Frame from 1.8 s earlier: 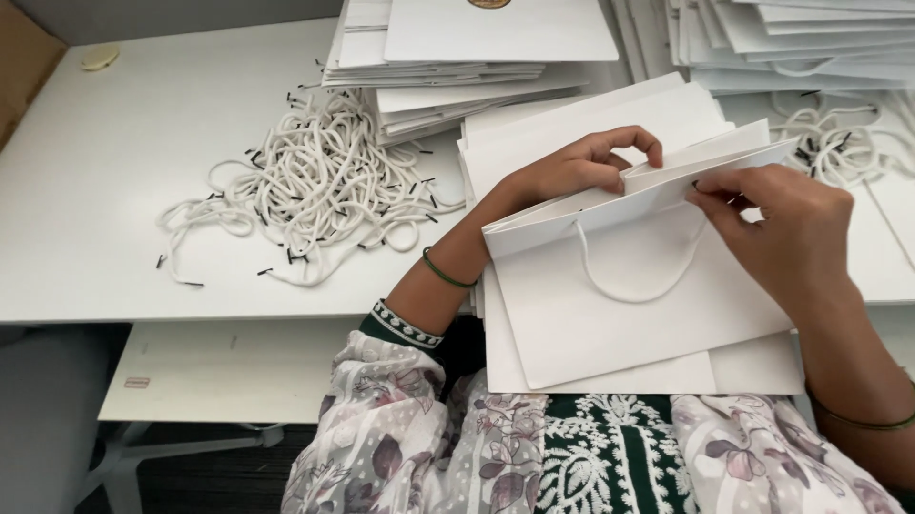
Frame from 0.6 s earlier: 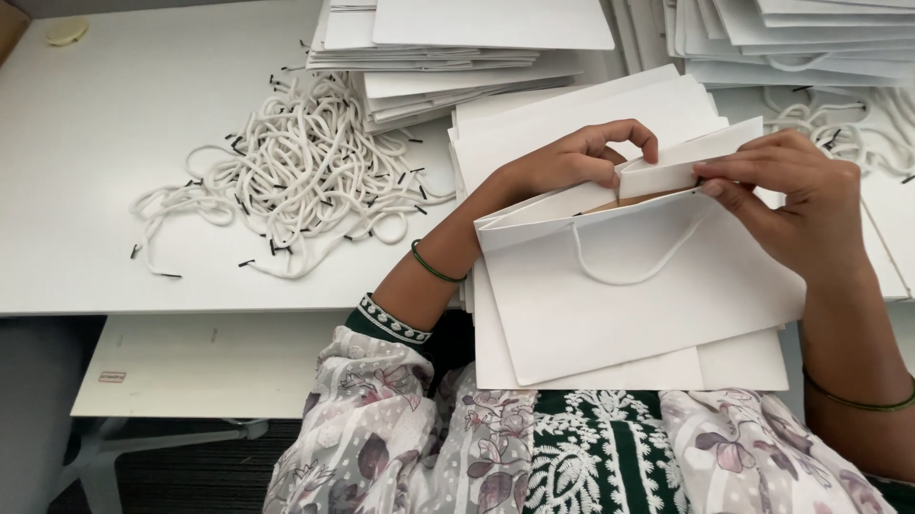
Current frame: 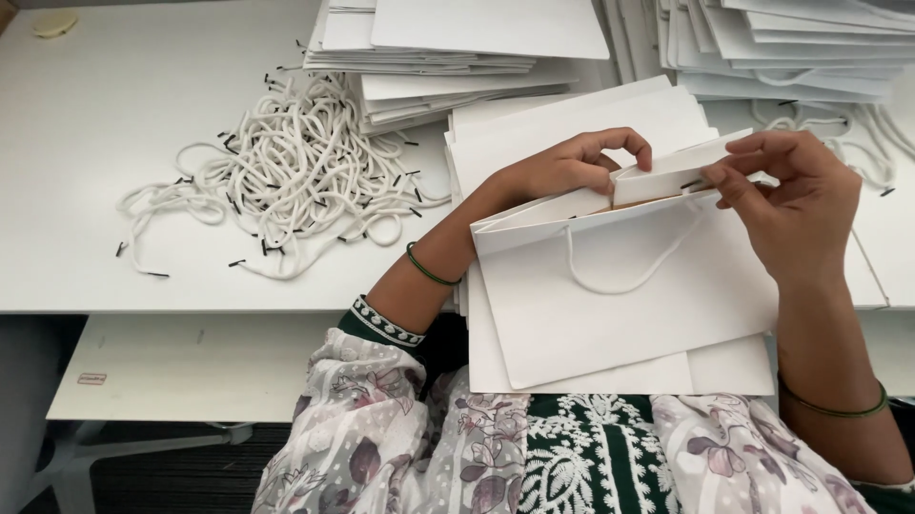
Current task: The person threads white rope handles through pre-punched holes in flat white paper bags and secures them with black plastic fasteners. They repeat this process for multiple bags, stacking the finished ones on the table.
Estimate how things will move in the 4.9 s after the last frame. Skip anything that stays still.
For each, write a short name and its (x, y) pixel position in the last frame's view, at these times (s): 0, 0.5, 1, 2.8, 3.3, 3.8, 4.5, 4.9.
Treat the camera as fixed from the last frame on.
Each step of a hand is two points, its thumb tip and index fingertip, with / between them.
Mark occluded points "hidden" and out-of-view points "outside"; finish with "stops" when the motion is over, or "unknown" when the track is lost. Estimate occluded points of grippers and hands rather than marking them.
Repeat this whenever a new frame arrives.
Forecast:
white paper bag: (629, 283) (631, 277) (634, 256) hidden hidden hidden hidden hidden
white paper bag with round logo: (615, 380) (615, 380) (615, 380) (615, 380) (615, 380) (615, 380) (611, 217) (615, 276)
white rope handle: (622, 290) (619, 285) (653, 309) hidden hidden hidden hidden hidden
left hand: (607, 191)/(647, 168) (603, 187)/(644, 163) (610, 170)/(650, 130) (519, 50)/(526, 57) (519, 60)/(524, 67) (550, 113)/(533, 95) (543, 85)/(532, 86) (522, 84)/(530, 88)
right hand: (720, 164)/(738, 150) (699, 203)/(711, 186) (845, 151)/(853, 159) unknown

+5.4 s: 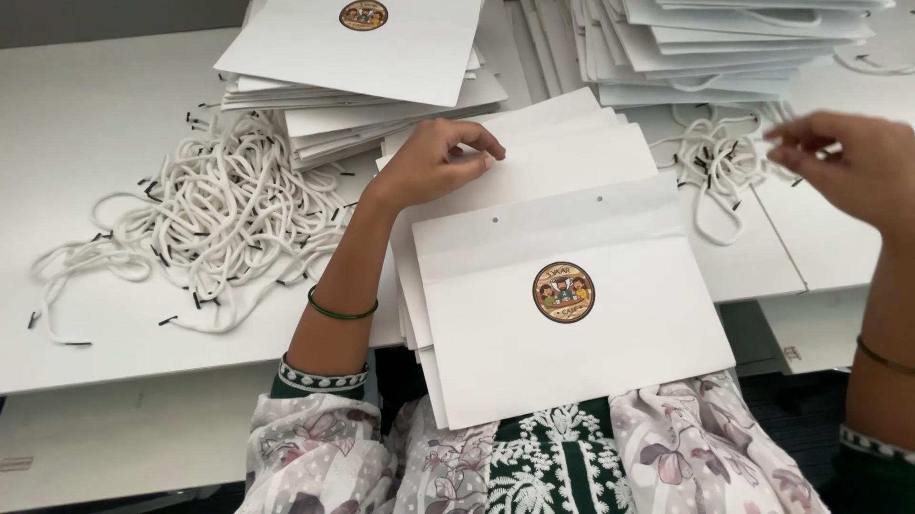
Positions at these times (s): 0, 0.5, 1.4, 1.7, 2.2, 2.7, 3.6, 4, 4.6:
white paper bag with round logo: (572, 300) (572, 300) (572, 300) (572, 300) (599, 310) (592, 295) (563, 288) (570, 294) (575, 299)
white rope handle: hidden (755, 175) (561, 293) (570, 267) (621, 238) (722, 18) (485, 182) (488, 175) (506, 160)
left hand: (487, 162)/(499, 158) (516, 276)/(481, 209) (527, 271)/(482, 211) (517, 261)/(488, 212) (524, 272)/(504, 230) (520, 270)/(514, 256) (503, 265)/(502, 254) stops
right hand: (769, 161)/(770, 152) (788, 186)/(792, 183) (635, 286)/(624, 267) (516, 363)/(517, 337) (678, 150)/(682, 136) outside (517, 211)/(508, 209) (521, 218)/(505, 220) (513, 256)/(504, 229)

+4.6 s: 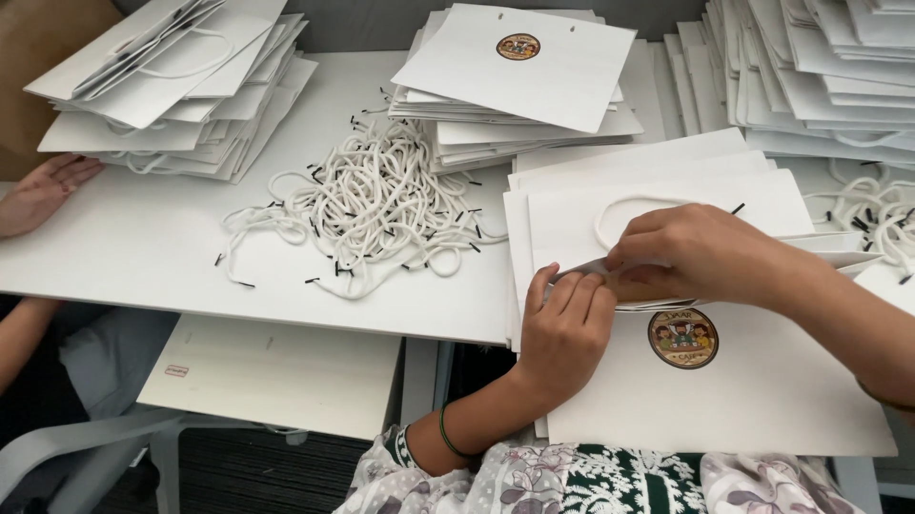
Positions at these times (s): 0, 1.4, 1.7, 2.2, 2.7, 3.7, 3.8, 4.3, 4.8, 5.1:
white paper bag with round logo: (703, 347) (694, 342) (688, 337) (686, 342) (693, 351) stops
white rope handle: (629, 201) (640, 199) (640, 199) (640, 199) (640, 199) (646, 229) stops
left hand: (599, 301)/(603, 294) (597, 300)/(601, 290) (601, 302)/(610, 277) (674, 376)/(696, 307) (675, 381)/(693, 317) (671, 385)/(689, 314) (669, 387)/(686, 314) (672, 383)/(692, 312) stops
right hand: (618, 295)/(612, 267) (736, 271)/(735, 250) (779, 298)/(762, 256) (741, 325)/(743, 304) (738, 214)/(731, 198) (738, 256)/(727, 253) (734, 261)/(727, 261) (758, 264)/(750, 263) (756, 272)/(752, 256) (748, 274)/(734, 240)

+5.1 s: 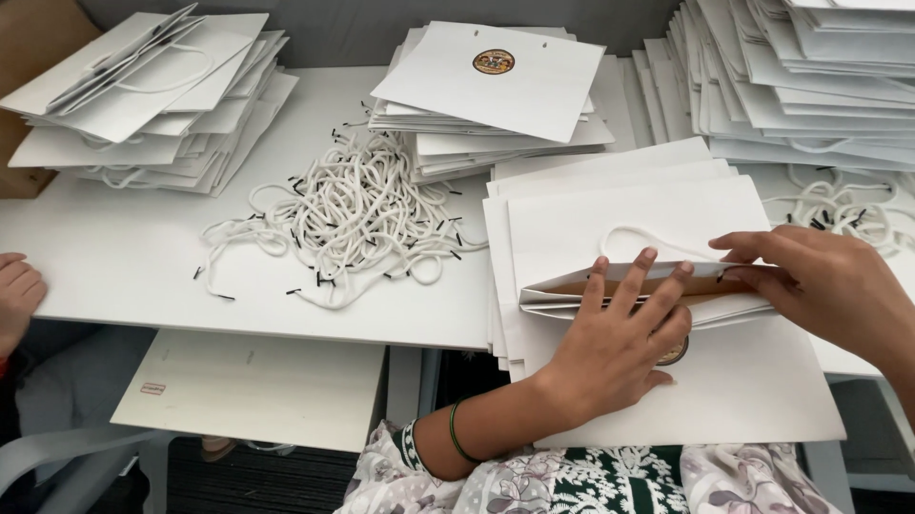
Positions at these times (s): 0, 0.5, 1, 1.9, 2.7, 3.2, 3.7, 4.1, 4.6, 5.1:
white paper bag with round logo: (679, 348) (679, 350) (681, 350) (679, 347) (668, 337) (668, 337) (668, 337) (668, 337) (668, 337) (662, 329)
white rope handle: (636, 231) (637, 231) (647, 238) (725, 253) hidden hidden hidden hidden hidden hidden
white rope handle: hidden hidden hidden hidden hidden hidden hidden (617, 335) (604, 349) (607, 350)
left hand: (665, 384)/(682, 311) (664, 387)/(682, 313) (666, 389)/(685, 314) (662, 385)/(680, 308) (590, 304)/(572, 243) (595, 302)/(571, 244) (599, 293)/(576, 234) (598, 295)/(575, 235) (602, 293)/(580, 237) (597, 288)/(592, 256)
right hand: (732, 275)/(718, 242) (743, 299)/(724, 276) (733, 278)/(718, 261) (766, 243)/(749, 242) (807, 254)/(806, 248) unknown

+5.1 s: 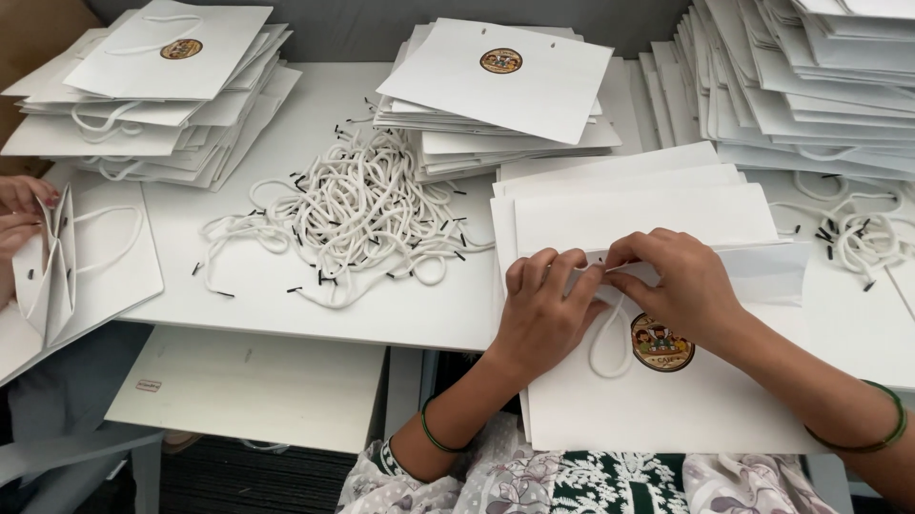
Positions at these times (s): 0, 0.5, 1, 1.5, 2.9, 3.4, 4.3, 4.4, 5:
white rope handle: (610, 367) (610, 372) (612, 370) (643, 290) (591, 360) (633, 316) (637, 362) stops
left hand: (601, 303)/(597, 271) (601, 307)/(588, 289) (600, 304)/(586, 279) (610, 325)/(612, 289) (597, 314)/(570, 321) (599, 315)/(576, 317) (613, 375)/(583, 327) stops
right hand: (613, 278)/(617, 260) (613, 274)/(603, 260) (608, 301)/(615, 288) (698, 255)/(706, 292) (655, 439)/(632, 429) (750, 277)/(758, 271) (724, 269)/(735, 274) (724, 270)/(732, 271) (728, 292)/(721, 272)

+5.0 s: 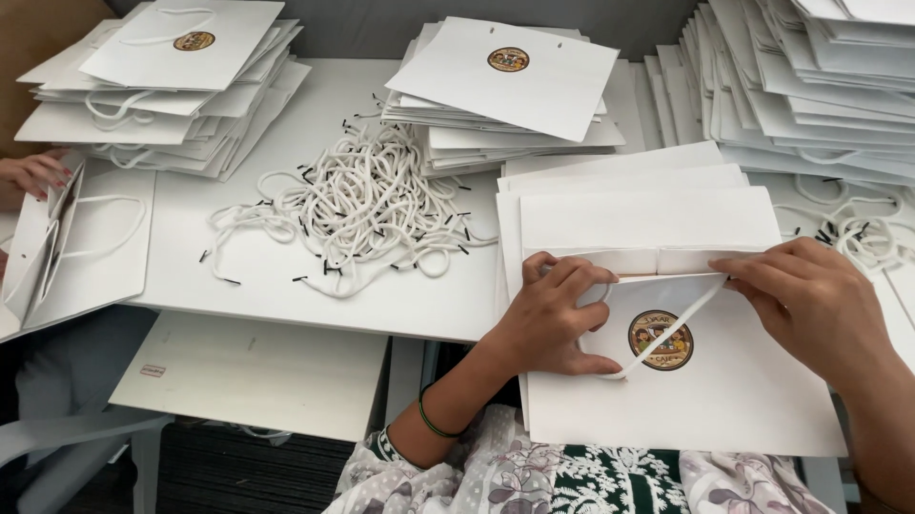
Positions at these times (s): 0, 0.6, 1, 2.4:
white rope handle: (639, 358) (640, 356) (639, 354) (613, 353)
left hand: (618, 371)/(586, 326) (618, 370)/(588, 325) (619, 370)/(592, 321) (607, 408)/(591, 319)
right hand: (731, 289)/(724, 269) (728, 294)/(719, 268) (760, 256)/(741, 238) (714, 285)/(727, 267)

